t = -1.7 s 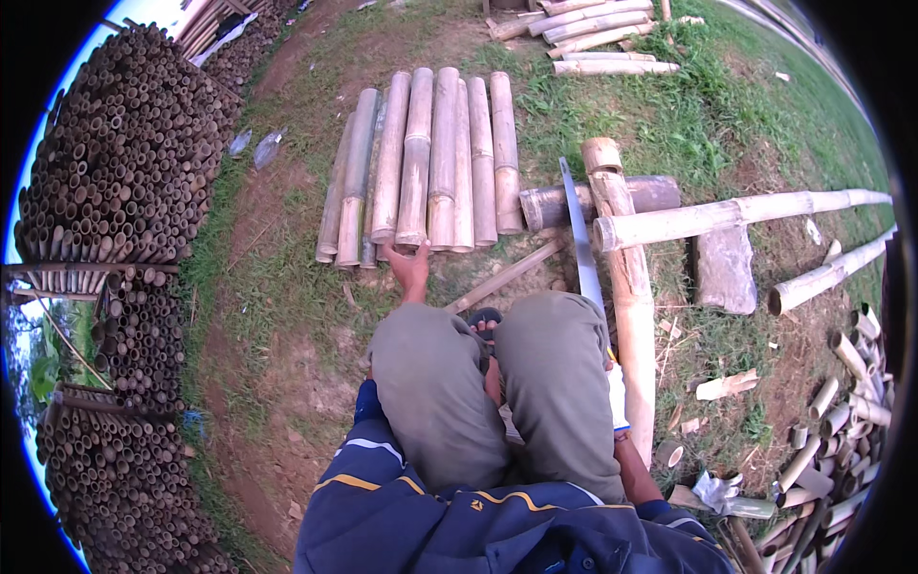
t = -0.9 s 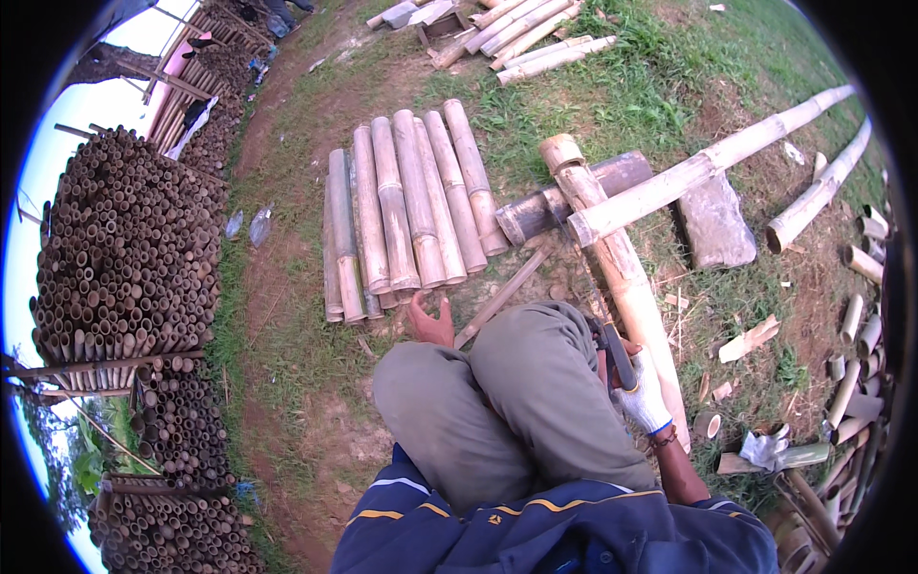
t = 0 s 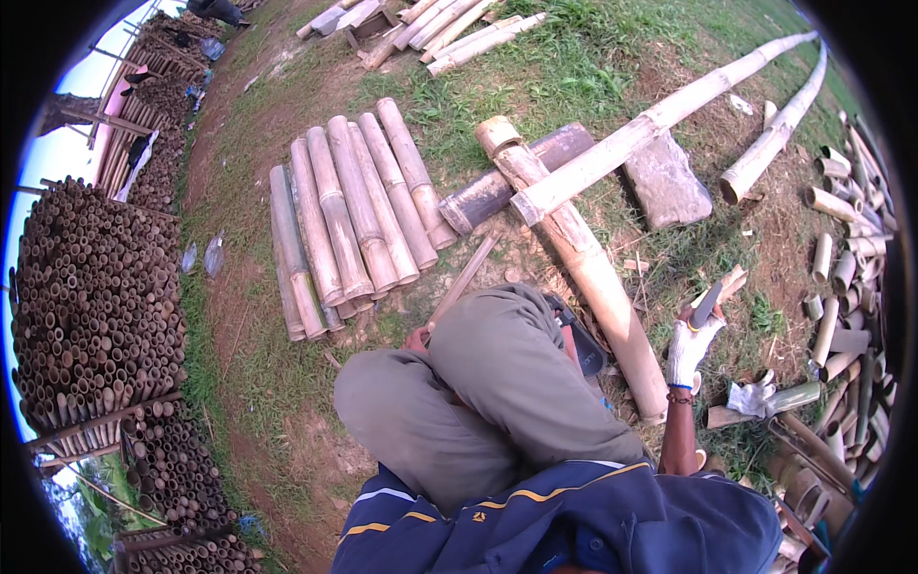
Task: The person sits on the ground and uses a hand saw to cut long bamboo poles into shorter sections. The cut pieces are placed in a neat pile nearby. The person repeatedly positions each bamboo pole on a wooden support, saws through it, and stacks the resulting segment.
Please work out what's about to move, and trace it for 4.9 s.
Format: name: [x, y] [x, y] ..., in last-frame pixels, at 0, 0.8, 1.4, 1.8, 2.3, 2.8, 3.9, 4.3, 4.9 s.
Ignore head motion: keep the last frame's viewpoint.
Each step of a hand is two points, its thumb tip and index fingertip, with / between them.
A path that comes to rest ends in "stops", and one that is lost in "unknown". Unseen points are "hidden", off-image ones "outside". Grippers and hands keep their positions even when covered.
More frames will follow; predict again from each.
hand saw with yellow and black handle: [709, 301] [704, 271] [703, 267] [708, 268] [703, 271] stops
long bamboo pole: [660, 118] [663, 119] [687, 104] [689, 109] [673, 116] [676, 112] [620, 139] [587, 168] [587, 168]
thin bamboo measuring stick: [462, 283] [462, 283] [462, 283] [462, 283] [462, 283] [462, 283] [462, 283] [462, 283] [446, 324]
left hand: [419, 303]/[391, 293] [524, 231]/[499, 187] [533, 224]/[511, 196] [530, 234]/[509, 203] [469, 279]/[452, 250] [519, 257]/[496, 196] [415, 327]/[407, 290] [406, 352]/[384, 346] [414, 366]/[395, 358]
right hand: [686, 311]/[708, 300] [613, 308]/[632, 298] [609, 307]/[628, 301] [613, 308]/[632, 301] [614, 309]/[632, 300] [618, 307]/[634, 298] stops

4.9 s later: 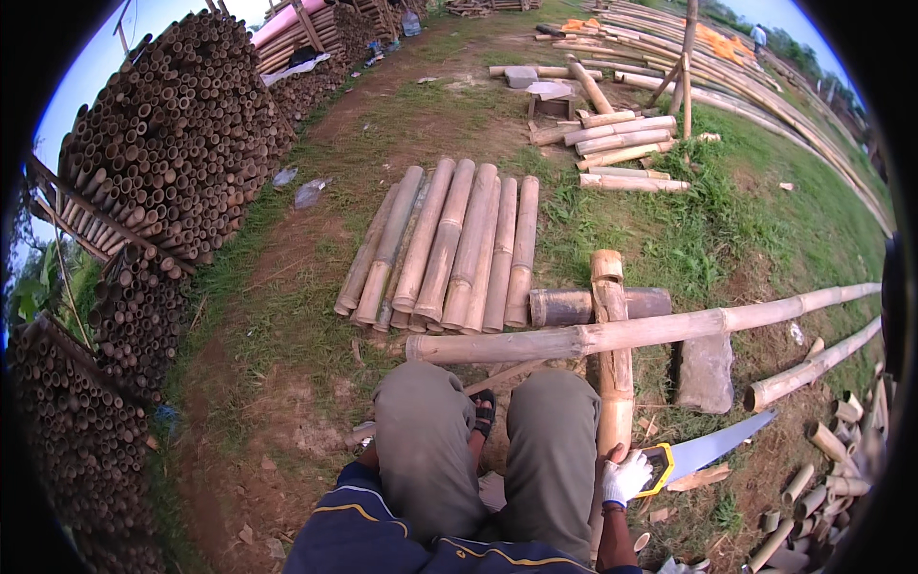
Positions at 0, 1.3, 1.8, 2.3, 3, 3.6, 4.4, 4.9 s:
hand saw with yellow and black handle: [694, 455] [695, 459] [697, 454] [698, 453] [696, 455] [698, 461] [724, 478] [774, 451]
long bamboo pole: [657, 330] [657, 333] [663, 331] [662, 332] [678, 327] [663, 321] [672, 321] [658, 324]
thin bamboo measuring stick: [480, 385] [531, 341] [531, 341] [527, 340] [540, 338] [532, 327] [570, 333] [559, 333]
left hand: [427, 401]/[415, 384] [529, 355]/[532, 329] [552, 355]/[555, 319] [572, 368]/[586, 313] [545, 361]/[556, 322] [541, 356]/[551, 303] [563, 353]/[571, 319] [546, 357]/[557, 322]
right hand: [623, 448]/[633, 455] [627, 451]/[639, 453] [626, 450]/[637, 452] [623, 450]/[635, 451] [619, 448]/[634, 449] [633, 468]/[652, 466] [664, 519]/[699, 491] [722, 523]/[770, 499]

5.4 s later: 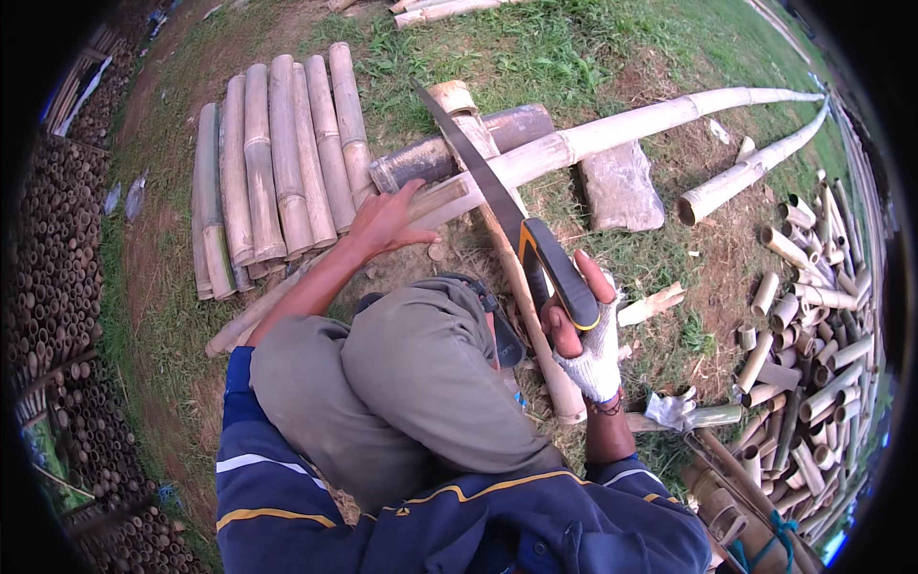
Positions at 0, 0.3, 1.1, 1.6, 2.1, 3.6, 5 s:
hand saw with yellow and black handle: [509, 215] [495, 219] [487, 230] [508, 268] [529, 300] [480, 198] [476, 198]
thin bamboo measuring stick: [344, 248] [333, 255] [357, 242] [321, 258] [325, 256] [346, 283] [346, 283]
left hand: [436, 242]/[418, 182] [443, 238]/[430, 174] [430, 236]/[421, 191] [427, 235]/[419, 190] [432, 234]/[427, 192] [444, 222]/[429, 190] [439, 224]/[424, 194]
right hand: [546, 316]/[569, 258] [522, 316]/[546, 259] [523, 328]/[525, 292] [550, 355]/[547, 336] [584, 381]/[564, 370] [515, 297]/[528, 254] [517, 280]/[521, 236]

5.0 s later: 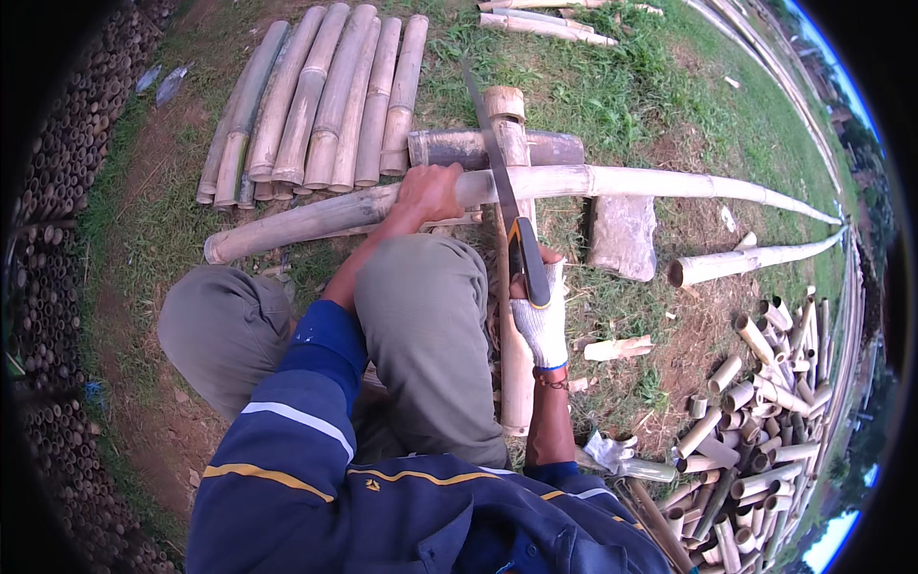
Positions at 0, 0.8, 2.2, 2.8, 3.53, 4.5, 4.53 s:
hand saw with yellow and black handle: [505, 194] [508, 184] [499, 183] [500, 170] [503, 226] [497, 169] [489, 161]
right hand: [515, 279]/[532, 242] [510, 269]/[529, 231] [509, 271]/[526, 235] [504, 250]/[522, 214] [512, 316]/[529, 293] [509, 242]/[522, 206] [506, 235]/[520, 198]

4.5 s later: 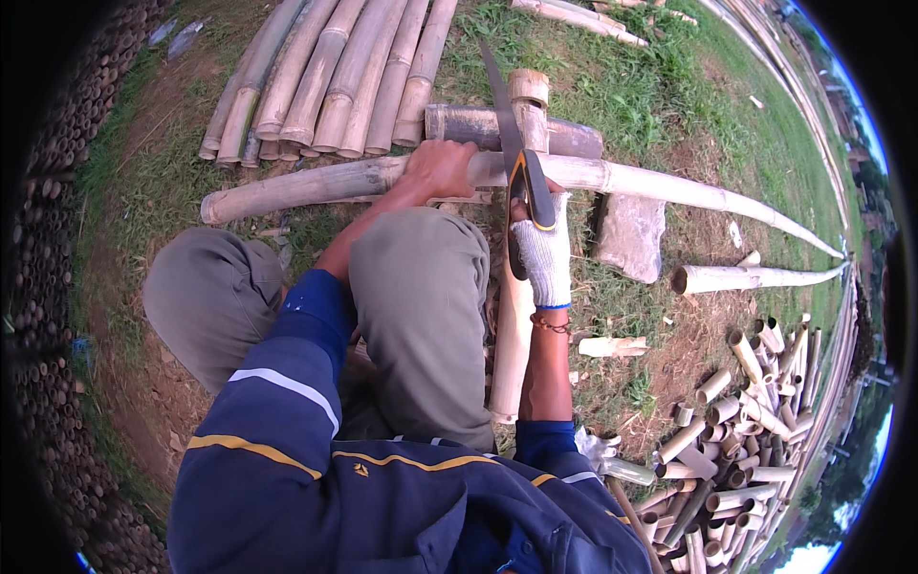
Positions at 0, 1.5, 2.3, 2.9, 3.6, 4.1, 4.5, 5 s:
hand saw with yellow and black handle: [511, 141] [522, 178] [514, 236] [523, 250] [513, 214] [515, 147] [516, 283] [519, 284]
right hand: [519, 217]/[537, 182] [523, 270]/[543, 236] [512, 335]/[534, 307] [526, 366]/[550, 328] [506, 314]/[526, 285] [510, 234]/[532, 202] [518, 382]/[532, 360] [513, 386]/[538, 353]

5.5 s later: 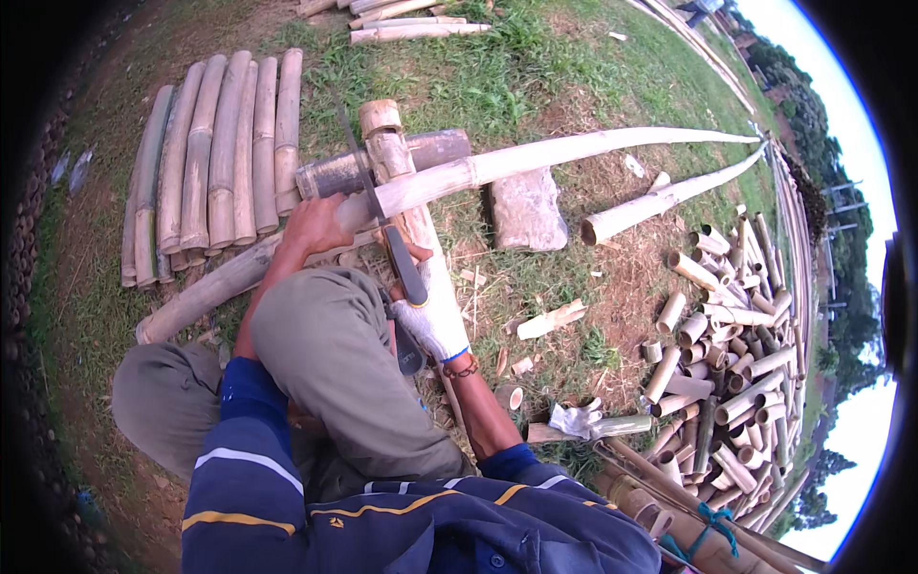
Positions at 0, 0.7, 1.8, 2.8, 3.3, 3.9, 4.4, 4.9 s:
hand saw with yellow and black handle: [379, 212] [400, 274] [377, 210] [421, 307] [383, 230] [367, 190] [373, 187] [421, 303]
right hand: [397, 286]/[403, 246] [416, 356]/[425, 305] [387, 278]/[399, 236] [449, 396]/[459, 358] [419, 329]/[427, 289] [404, 280]/[408, 241] [405, 274]/[409, 237] [457, 392]/[465, 366]

